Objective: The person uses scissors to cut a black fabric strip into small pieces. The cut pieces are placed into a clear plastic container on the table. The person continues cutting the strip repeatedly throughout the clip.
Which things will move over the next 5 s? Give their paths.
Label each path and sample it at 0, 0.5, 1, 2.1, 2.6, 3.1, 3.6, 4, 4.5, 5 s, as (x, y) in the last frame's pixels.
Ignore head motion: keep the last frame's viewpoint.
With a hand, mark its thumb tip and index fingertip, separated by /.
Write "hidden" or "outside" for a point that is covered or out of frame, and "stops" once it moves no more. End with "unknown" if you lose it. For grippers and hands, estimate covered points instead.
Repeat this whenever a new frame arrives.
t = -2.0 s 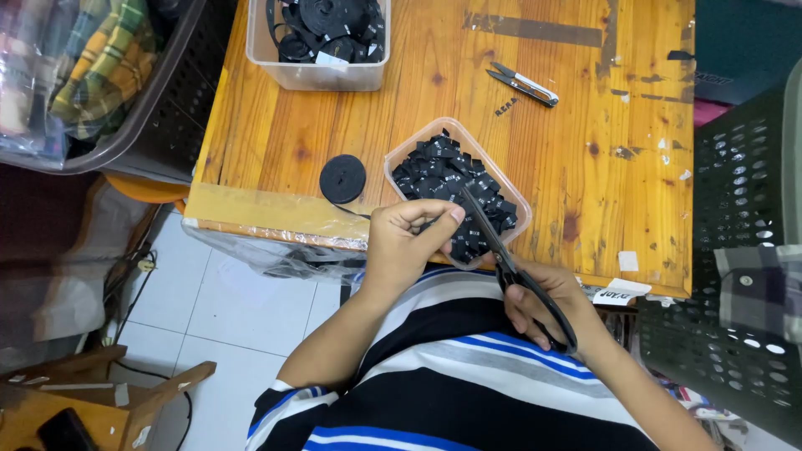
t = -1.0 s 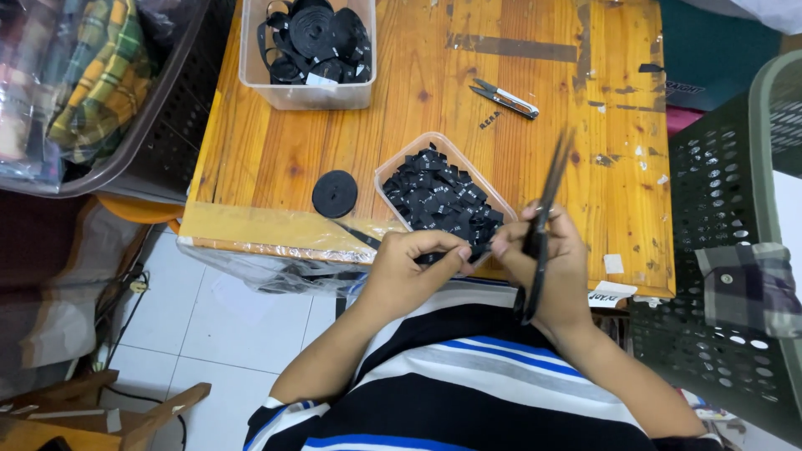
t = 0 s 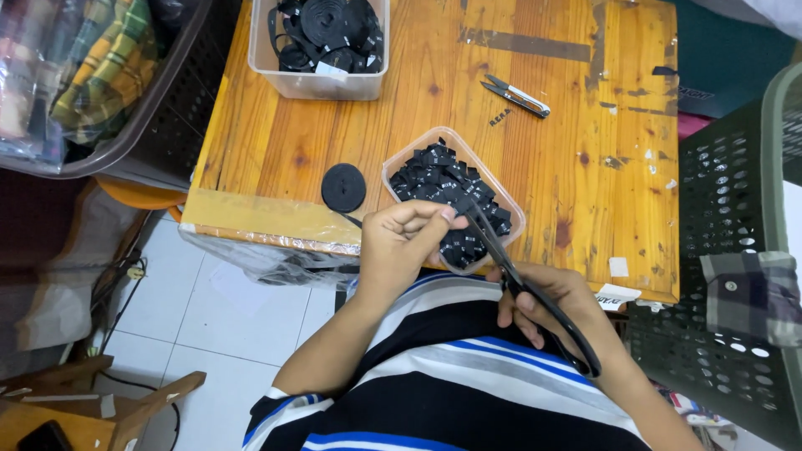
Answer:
large black scissors: (514, 276) (507, 269) (504, 271) (538, 252) (556, 228) (600, 283) (531, 270) (517, 262) stops
left hand: (449, 213)/(458, 212) (454, 221)/(462, 217) (452, 222)/(463, 218) (461, 224)/(471, 225) (476, 249)/(480, 243) (462, 227)/(468, 226) (467, 222)/(474, 215) (467, 226)/(474, 216) stops
right hand: (517, 295)/(488, 274) (507, 284)/(484, 259) (506, 284)/(482, 264) (518, 283)/(512, 237) (509, 236)/(544, 215) (603, 326)/(547, 274) (531, 274)/(497, 275) (518, 261)/(487, 264) stops

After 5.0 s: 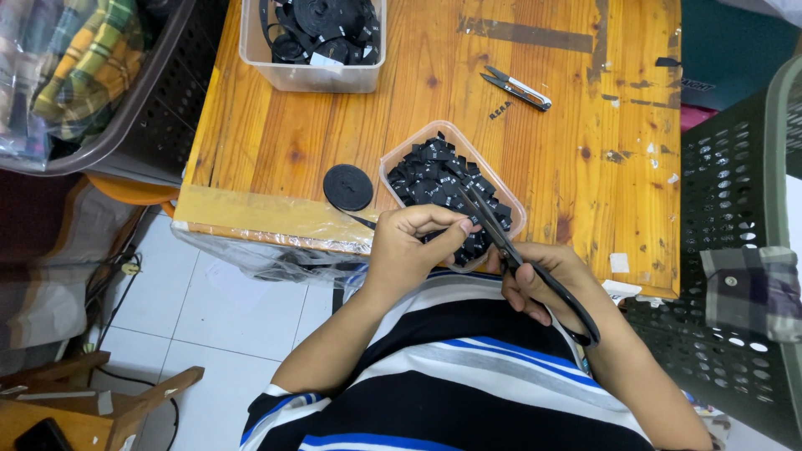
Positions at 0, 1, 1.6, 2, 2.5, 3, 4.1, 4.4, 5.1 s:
large black scissors: (515, 261) (513, 260) (553, 228) (587, 212) (551, 284) (519, 254) stops
left hand: (469, 229)/(474, 220) (467, 225)/(473, 219) (483, 239)/(485, 229) (475, 241)/(479, 235) (472, 223)/(476, 217) (474, 224)/(479, 211) (472, 225)/(479, 217) stops
right hand: (518, 261)/(486, 260) (517, 263)/(486, 266) (495, 256)/(522, 221) (526, 222)/(565, 200) (556, 318)/(515, 271) (528, 258)/(484, 252) (536, 272)/(481, 249) (553, 292)/(480, 252) (522, 270)/(487, 268)

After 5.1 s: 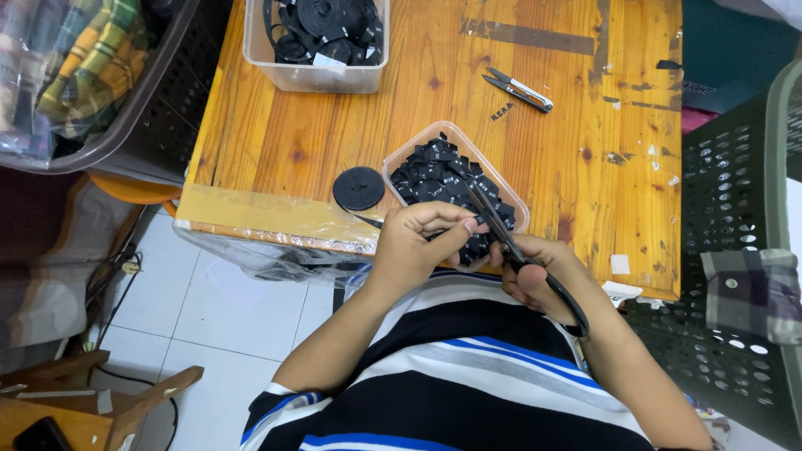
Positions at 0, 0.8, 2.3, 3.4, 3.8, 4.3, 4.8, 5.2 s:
large black scissors: (516, 257) (548, 238) (612, 212) (585, 290) (519, 323) (527, 285) (512, 269) (509, 270)
shallow clear plastic container of cut black pieces: (455, 193) (455, 193) (476, 203) stops
left hand: (476, 225)/(482, 218) (470, 225)/(476, 220) (456, 224)/(463, 219) (455, 220)/(463, 219) (458, 204)/(464, 195) (472, 203)/(476, 198) (467, 210)/(471, 208) (463, 207)/(466, 205)
right hand: (524, 270)/(489, 268) (535, 263)/(514, 221) (553, 203)/(592, 181) (525, 331)/(557, 256) (505, 350)/(509, 272) (579, 361)/(516, 277) (521, 298)/(505, 260) (513, 302)/(503, 265)

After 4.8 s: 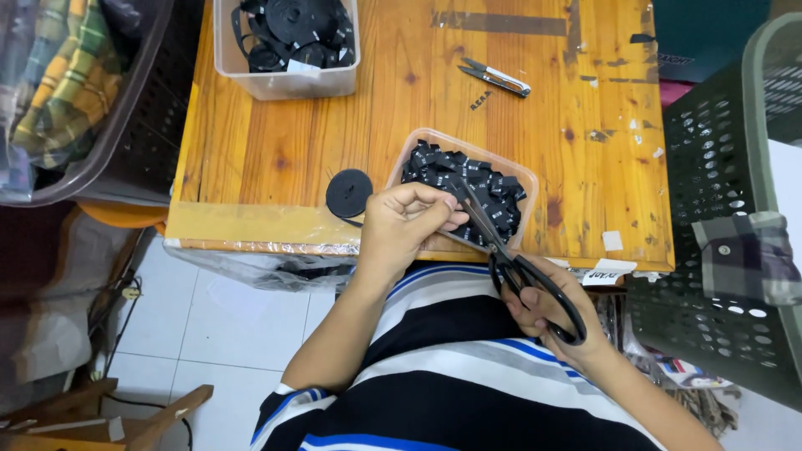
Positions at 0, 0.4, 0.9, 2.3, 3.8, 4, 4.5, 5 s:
large black scissors: (505, 257) (502, 258) (502, 258) (535, 252) (508, 260) (507, 260) stops
left hand: (454, 202)/(458, 199) (450, 199)/(453, 197) (451, 198)/(454, 198) (487, 261)/(496, 260) (451, 194)/(455, 189) (454, 199)/(459, 191) stops
right hand: (516, 285)/(497, 248) (509, 290)/(496, 254) (508, 289)/(495, 257) (495, 296)/(518, 231) (547, 327)/(494, 248) (529, 298)/(494, 247) (501, 283)/(488, 250) (495, 293)/(487, 251)

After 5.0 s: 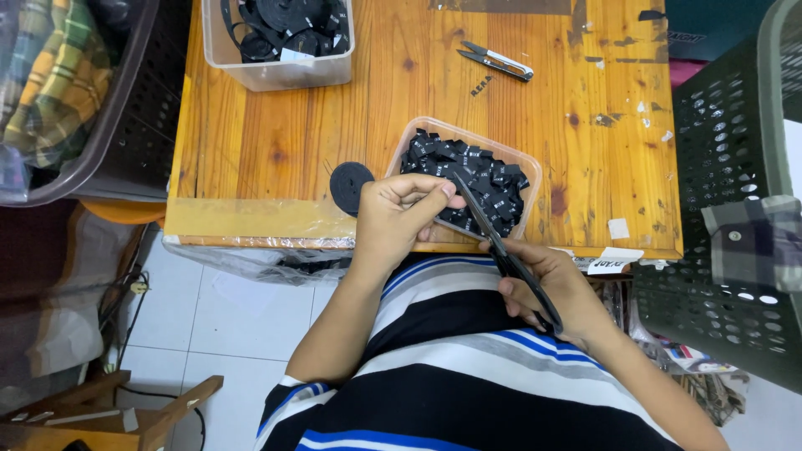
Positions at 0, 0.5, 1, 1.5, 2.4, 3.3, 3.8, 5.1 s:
large black scissors: (503, 253) (547, 247) (559, 227) (550, 248) (506, 252) (506, 254) (503, 252) (580, 230)
left hand: (454, 191)/(460, 183) (462, 201)/(475, 200) (496, 258)/(504, 252) (456, 197)/(466, 195) (457, 196)/(464, 192) (452, 189)/(463, 195) (452, 192)/(461, 199) (456, 216)/(473, 219)
right hand: (496, 285)/(487, 241) (580, 290)/(521, 232) (509, 252)/(541, 212) (565, 288)/(514, 230) (504, 264)/(484, 236) (502, 265)/(483, 239) (498, 262)/(480, 238) (586, 278)/(549, 222)

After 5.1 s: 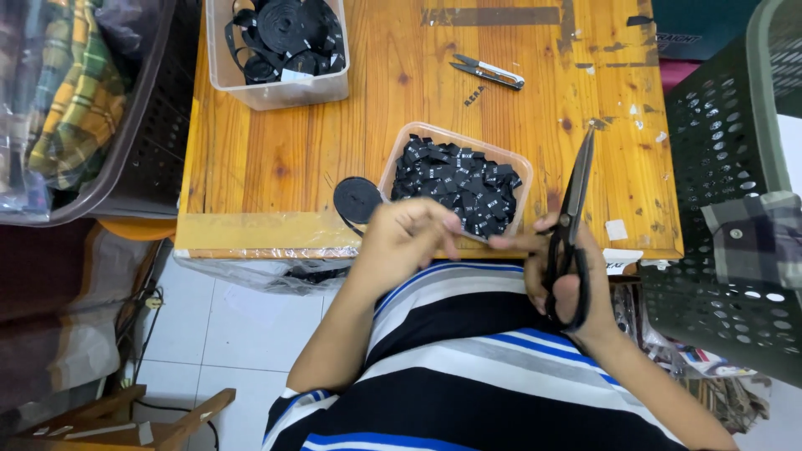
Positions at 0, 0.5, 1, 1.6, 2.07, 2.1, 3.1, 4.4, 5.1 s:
large black scissors: (568, 232) (543, 218) (580, 221) (509, 255) (508, 259) (508, 259) (500, 255) (560, 194) (524, 253)
left hand: (448, 223)/(463, 224) (490, 251)/(491, 259) (459, 216)/(469, 214) (442, 188)/(445, 178) (444, 194)/(451, 189) (443, 194)/(450, 189) (444, 195)/(450, 194) (470, 228)/(475, 220) (447, 201)/(454, 195)
right hand: (573, 279)/(539, 225) (493, 251)/(517, 211) (565, 265)/(544, 205) (521, 290)/(478, 254) (520, 288)/(478, 256) (518, 287)/(477, 256) (496, 271)/(476, 256) (505, 215)/(530, 186) (519, 272)/(498, 256)

